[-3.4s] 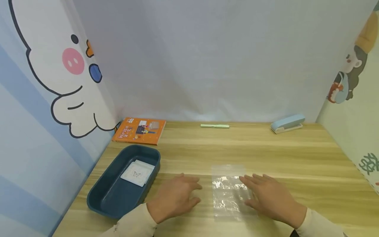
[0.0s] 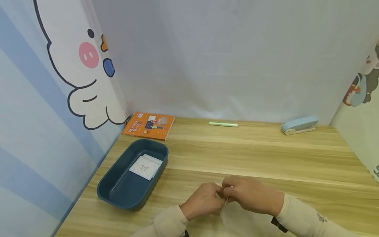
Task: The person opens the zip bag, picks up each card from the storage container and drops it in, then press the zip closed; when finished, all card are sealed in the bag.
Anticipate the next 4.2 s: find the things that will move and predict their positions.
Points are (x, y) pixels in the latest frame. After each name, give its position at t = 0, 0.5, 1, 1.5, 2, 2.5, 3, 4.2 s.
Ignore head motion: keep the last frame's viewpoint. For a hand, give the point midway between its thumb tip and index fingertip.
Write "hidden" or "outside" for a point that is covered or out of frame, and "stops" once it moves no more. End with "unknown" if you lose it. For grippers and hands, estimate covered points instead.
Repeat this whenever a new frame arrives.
clear plastic zip bag: (244, 217) (241, 213) (236, 204) (231, 196) (236, 199) (234, 196) (234, 195) (238, 184)
left hand: (221, 195) (219, 194) (222, 189) (221, 189) (218, 184) (224, 200) (228, 198) (191, 185)
right hand: (221, 195) (222, 193) (219, 186) (219, 180) (222, 184) (222, 179) (220, 184) (227, 178)

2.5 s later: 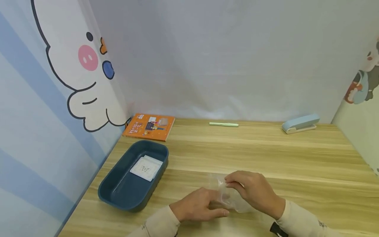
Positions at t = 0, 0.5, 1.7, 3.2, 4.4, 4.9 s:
clear plastic zip bag: (234, 196) (234, 195) (238, 184) (254, 176) (249, 174) (245, 173)
white card with a drawing: (145, 169) (145, 169) (145, 169) (164, 167) (161, 165) (164, 156)
left hand: (225, 200) (228, 199) (191, 186) (160, 169) (159, 163) (162, 155)
right hand: (222, 179) (220, 185) (227, 178) (246, 166) (240, 165) (236, 164)

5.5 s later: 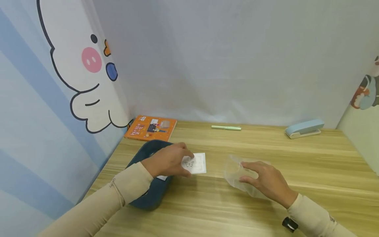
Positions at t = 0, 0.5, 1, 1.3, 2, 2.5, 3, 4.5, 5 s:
clear plastic zip bag: (245, 178) (245, 177) (244, 177) (242, 177) (241, 178) (241, 182) (237, 179) (237, 177) (241, 178)
white card with a drawing: (195, 163) (214, 169) (217, 168) (215, 168) (216, 167) (224, 176) (224, 176) (235, 175) (239, 175)
left hand: (190, 165) (207, 169) (209, 168) (207, 167) (207, 168) (212, 176) (208, 173) (203, 165) (176, 156)
right hand: (235, 169) (232, 169) (231, 169) (228, 170) (229, 168) (227, 168) (227, 167) (228, 164) (232, 165)

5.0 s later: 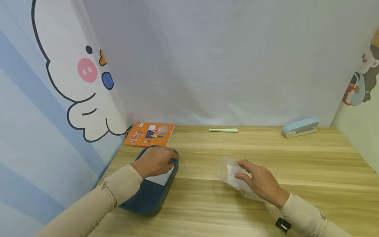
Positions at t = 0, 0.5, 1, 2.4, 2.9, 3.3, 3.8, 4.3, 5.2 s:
plain white card: (159, 176) (159, 176) (158, 173) (160, 171) (158, 167) (153, 166) (156, 160) (170, 161) (199, 165)
left hand: (175, 160) (163, 160) (161, 167) (155, 174) (154, 168) (151, 164) (154, 158) (169, 160) (198, 166)

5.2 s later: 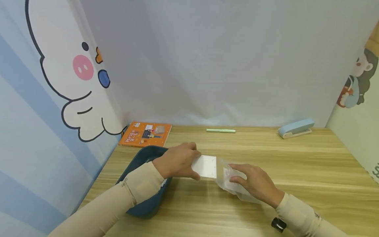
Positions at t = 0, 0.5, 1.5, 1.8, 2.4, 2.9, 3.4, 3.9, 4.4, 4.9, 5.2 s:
plain white card: (205, 167) (208, 171) (224, 175) (224, 176) (228, 174) (231, 174) stops
white card with a drawing: (163, 183) (163, 183) (163, 183) (163, 183) (163, 183) (159, 173) stops
left hand: (197, 167) (200, 170) (204, 170) (205, 174) (180, 164) (162, 169) (158, 174) (156, 176) (155, 176) (156, 175) (157, 173)

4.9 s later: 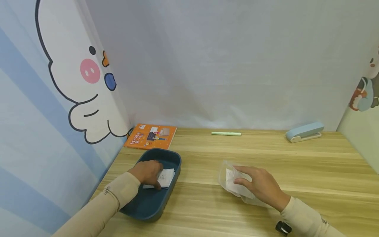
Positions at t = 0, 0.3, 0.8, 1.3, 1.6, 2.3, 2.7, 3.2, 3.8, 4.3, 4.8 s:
white card with a drawing: (164, 177) (164, 176) (163, 173) (161, 169) (164, 165) (179, 166) (186, 166) (195, 172) (204, 178) (203, 178) (209, 177)
left hand: (160, 177) (161, 176) (161, 172) (158, 167) (161, 164) (177, 162) (185, 164) (195, 167) (199, 172) (197, 173) (202, 174)

